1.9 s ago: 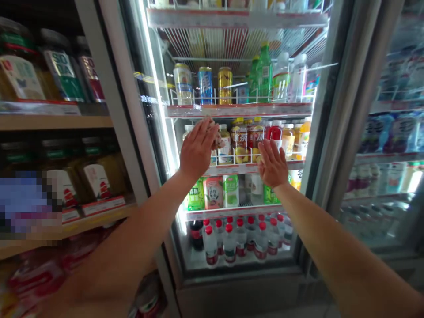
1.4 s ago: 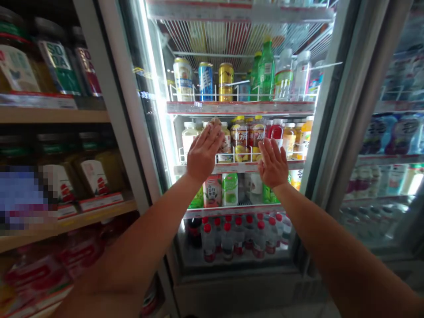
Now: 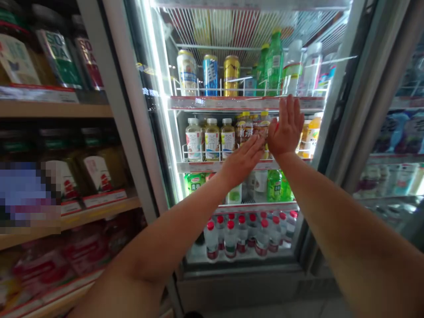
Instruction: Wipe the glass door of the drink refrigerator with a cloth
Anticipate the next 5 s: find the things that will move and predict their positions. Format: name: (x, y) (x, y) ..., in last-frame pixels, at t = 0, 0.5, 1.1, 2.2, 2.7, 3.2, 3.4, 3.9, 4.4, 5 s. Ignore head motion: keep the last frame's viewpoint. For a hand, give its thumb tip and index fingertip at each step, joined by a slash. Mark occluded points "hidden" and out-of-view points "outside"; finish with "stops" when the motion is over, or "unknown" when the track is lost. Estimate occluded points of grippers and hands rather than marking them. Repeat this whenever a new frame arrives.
small patterned cloth: (258, 141) (246, 136) (217, 153) (228, 155) (260, 159) (226, 139) (226, 173) (173, 154) (183, 146) (239, 154)
left hand: (254, 153)/(262, 147) (240, 153)/(256, 146) (212, 163)/(225, 156) (225, 166)/(239, 159) (258, 162)/(262, 160) (232, 156)/(239, 151) (222, 177)/(229, 176) (178, 171)/(190, 165) (186, 161)/(200, 153) (237, 161)/(243, 158)

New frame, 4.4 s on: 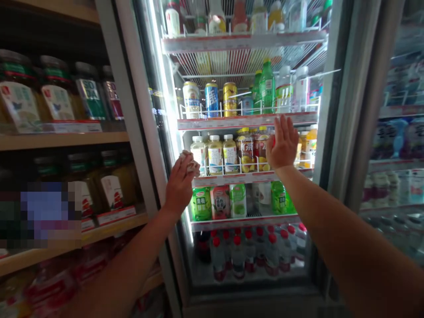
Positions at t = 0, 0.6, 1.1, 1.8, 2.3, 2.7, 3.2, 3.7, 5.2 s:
small patterned cloth: (189, 163) (240, 168) (250, 148) (256, 136) (267, 142) (269, 140) (252, 142) (234, 148) (216, 163)
left hand: (192, 177)/(204, 169) (239, 174)/(245, 172) (244, 162)/(260, 154) (256, 143)/(263, 130) (219, 150)/(220, 131) (213, 152)/(209, 134) (206, 153)/(202, 134) stops
right hand: (271, 137)/(274, 118) (271, 137)/(274, 118) (271, 137)/(274, 119) (268, 138)/(275, 118) (268, 144)/(272, 121) (270, 145)/(270, 122) (253, 149)/(249, 129) (237, 157)/(226, 142) (223, 171)/(207, 162)

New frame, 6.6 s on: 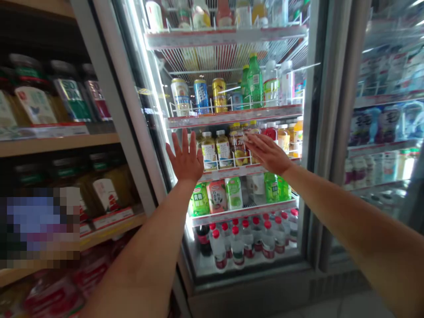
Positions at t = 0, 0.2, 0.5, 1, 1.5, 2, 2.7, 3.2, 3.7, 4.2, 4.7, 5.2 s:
small patterned cloth: (250, 141) (274, 137) (285, 136) (312, 149) (315, 141) (285, 137) (251, 140) (251, 132) (239, 135) (226, 152) (207, 154) (219, 147)
right hand: (255, 154)/(245, 142) (270, 147)/(269, 130) (282, 145)/(283, 129) (303, 152)/(311, 139) (307, 143)/(315, 132) (280, 148)/(279, 132) (251, 155)/(245, 142) (248, 148)/(243, 133) (243, 145)/(234, 132) (233, 162)/(221, 151) (217, 162)/(203, 150) (226, 161)/(210, 153)

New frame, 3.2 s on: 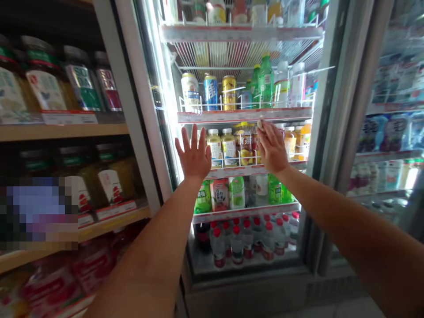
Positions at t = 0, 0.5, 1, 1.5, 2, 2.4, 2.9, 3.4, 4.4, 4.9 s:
small patterned cloth: (262, 132) (250, 134) (235, 150) (217, 151) (228, 145) (239, 145) (254, 153) (262, 163) (317, 154) (271, 141)
right hand: (257, 147)/(255, 132) (252, 144)/(246, 130) (241, 161)/(231, 149) (225, 160)/(214, 146) (234, 159)/(219, 150) (242, 160)/(229, 153) (257, 164)/(247, 153) (268, 168)/(259, 160) (309, 157)/(316, 143) (272, 154)/(268, 138)

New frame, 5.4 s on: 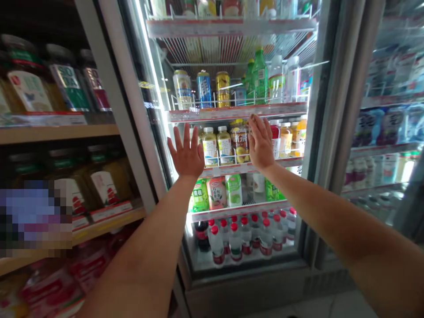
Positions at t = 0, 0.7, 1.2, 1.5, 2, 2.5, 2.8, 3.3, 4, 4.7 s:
small patterned cloth: (255, 126) (215, 147) (201, 145) (209, 155) (214, 174) (231, 167) (220, 143) (239, 138) (248, 150) (223, 126)
left hand: (201, 146)/(197, 127) (200, 146)/(197, 127) (205, 148)/(197, 130) (205, 148)/(202, 133) (213, 180)/(219, 170) (226, 174)/(239, 161) (224, 152)/(229, 138) (242, 150)/(252, 139) (243, 160)/(257, 151) (222, 135)/(230, 118)
right hand: (250, 142)/(248, 123) (221, 158)/(206, 149) (208, 157)/(199, 137) (237, 151)/(235, 131) (270, 153)/(273, 135) (271, 152)/(273, 135) (270, 153)/(273, 135) (271, 153)/(274, 135) (271, 152)/(273, 135) (280, 121)/(285, 102)

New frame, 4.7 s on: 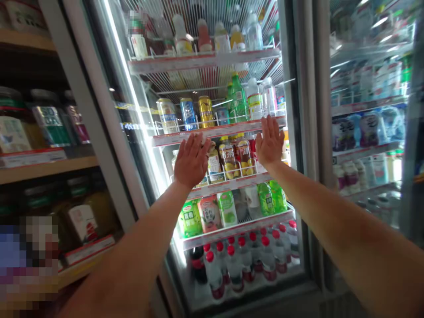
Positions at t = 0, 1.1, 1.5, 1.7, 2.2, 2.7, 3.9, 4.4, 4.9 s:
small patterned cloth: (204, 148) (240, 155) (233, 154) (203, 144) (191, 168) (168, 173) (225, 171) (232, 154) (227, 146)
left hand: (205, 156)/(211, 140) (237, 164)/(247, 150) (228, 164)/(239, 149) (212, 159)/(218, 142) (190, 178)/(197, 164) (173, 182)/(173, 165) (219, 175)/(232, 165) (228, 164)/(240, 151) (226, 158)/(236, 144)
right hand: (260, 137)/(262, 119) (258, 142)/(263, 122) stops

